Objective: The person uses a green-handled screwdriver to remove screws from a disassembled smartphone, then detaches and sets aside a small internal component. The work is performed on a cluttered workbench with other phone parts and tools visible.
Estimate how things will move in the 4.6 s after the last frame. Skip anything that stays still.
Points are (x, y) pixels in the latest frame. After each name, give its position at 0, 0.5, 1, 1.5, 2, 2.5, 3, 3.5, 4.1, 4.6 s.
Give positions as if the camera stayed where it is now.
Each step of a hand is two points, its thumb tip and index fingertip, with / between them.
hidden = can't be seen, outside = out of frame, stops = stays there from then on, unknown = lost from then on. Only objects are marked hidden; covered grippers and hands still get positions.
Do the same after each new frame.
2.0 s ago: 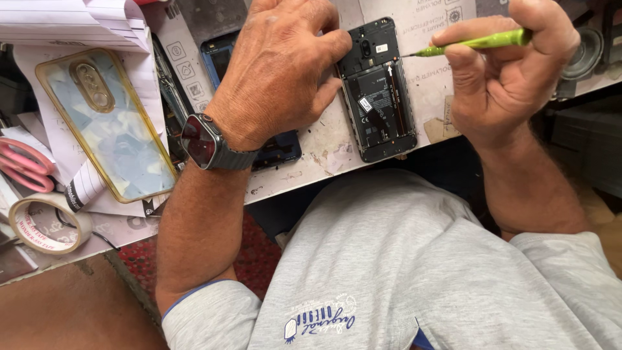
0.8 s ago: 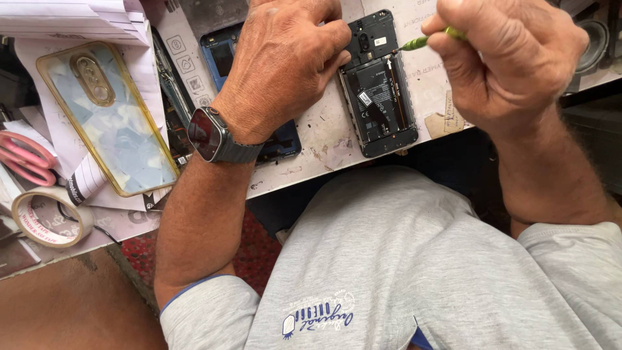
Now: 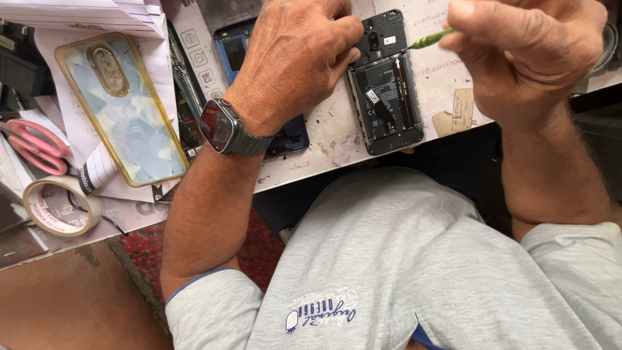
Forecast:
lime green screwdriver: (442, 35) (447, 28) (446, 40) (455, 29) (450, 38) (453, 33) (455, 29) (454, 33) (466, 7) (410, 53)
right hand: (437, 50)/(448, 27) (441, 41)/(448, 17) (443, 48)/(452, 28) (441, 51)/(453, 21) (446, 49)/(459, 20) (442, 60)/(461, 17) (440, 55)/(457, 27) (442, 43)/(453, 18) (446, 27)/(446, 1) (404, 54)/(400, 40)

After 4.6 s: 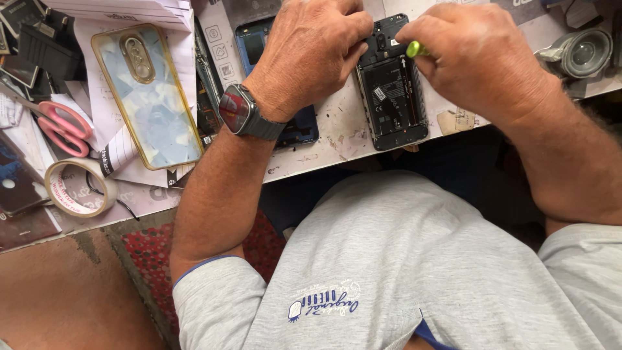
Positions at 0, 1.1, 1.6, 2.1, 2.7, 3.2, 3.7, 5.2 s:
lime green screwdriver: (415, 49) (405, 55) hidden hidden (381, 50) (478, 48) (420, 68) (408, 74)
opened black smartphone: (391, 83) (376, 95) (379, 96) (376, 93) (382, 92) (381, 95) (386, 93) (413, 111)
left hand: (366, 41)/(366, 31) (363, 35)/(364, 38) (360, 40)/(364, 39) (357, 41)/(362, 37) (359, 39)/(357, 34) (351, 68)/(347, 73) (348, 50)/(372, 43) (386, 65)/(399, 55)

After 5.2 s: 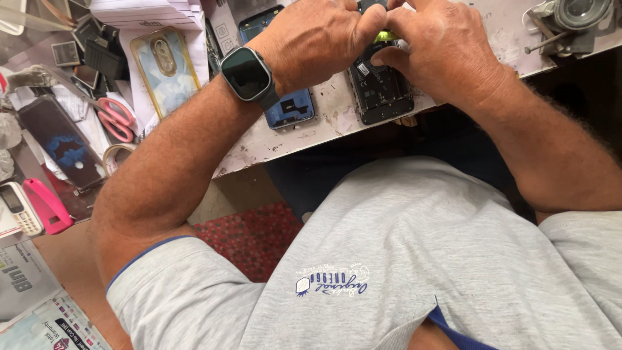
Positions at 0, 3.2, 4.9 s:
lime green screwdriver: (386, 37) (353, 5) outside
opened black smartphone: (379, 63) (380, 34) (380, 34)
left hand: (361, 29)/(367, 15) (296, 10)/(285, 26) unknown
right hand: (375, 61)/(392, 31) (350, 23)/outside outside

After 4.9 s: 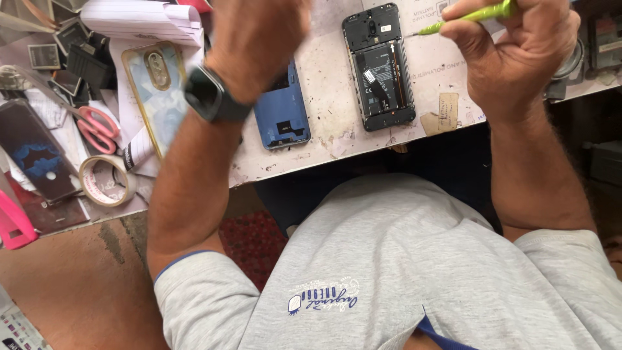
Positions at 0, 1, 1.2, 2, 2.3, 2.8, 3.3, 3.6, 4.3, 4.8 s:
lime green screwdriver: (465, 19) (421, 66) (414, 64) (401, 74) (413, 72) (428, 51) outside outside outside outside
right hand: (453, 36)/(474, 3) (407, 78)/(423, 58) (403, 76)/(418, 56) (394, 83)/(387, 67) (402, 78)/(399, 63) (404, 51)/(415, 29) outside outside outside outside

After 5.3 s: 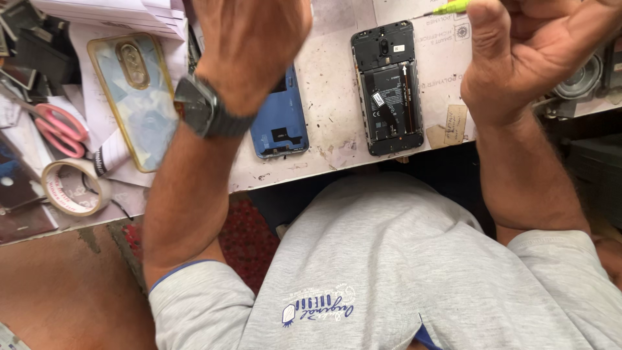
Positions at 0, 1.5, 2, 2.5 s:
lime green screwdriver: (465, 5) (463, 52) (428, 68) (438, 62)
opened black smartphone: (388, 88) (378, 71) (379, 69) (377, 87)
left hand: outside/(289, 3) (370, 105)/(343, 75) (374, 89)/(356, 11) (362, 99)/(351, 27)
right hand: (477, 10)/outside (441, 75)/(474, 52) (417, 87)/(429, 70) (428, 89)/(427, 77)

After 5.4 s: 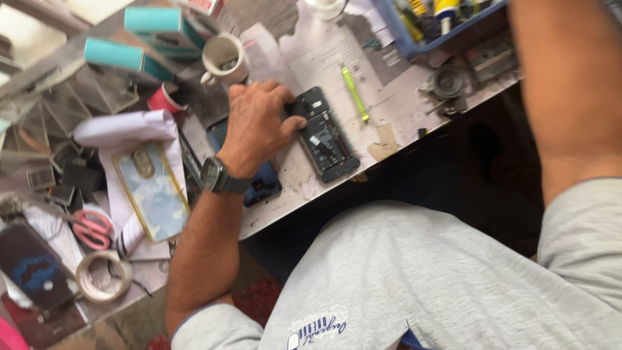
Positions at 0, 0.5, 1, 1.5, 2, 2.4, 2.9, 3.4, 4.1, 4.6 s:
teal-handled screwdriver: hidden (349, 119) (351, 115) (346, 114) (343, 114) (350, 122) (347, 118) (337, 98) (341, 123) (342, 124)
opened black smartphone: (323, 135) (327, 121) (326, 119) (325, 117) (324, 115) (326, 120) stops
left hand: (305, 124)/(293, 102) (312, 110)/(303, 84) unknown

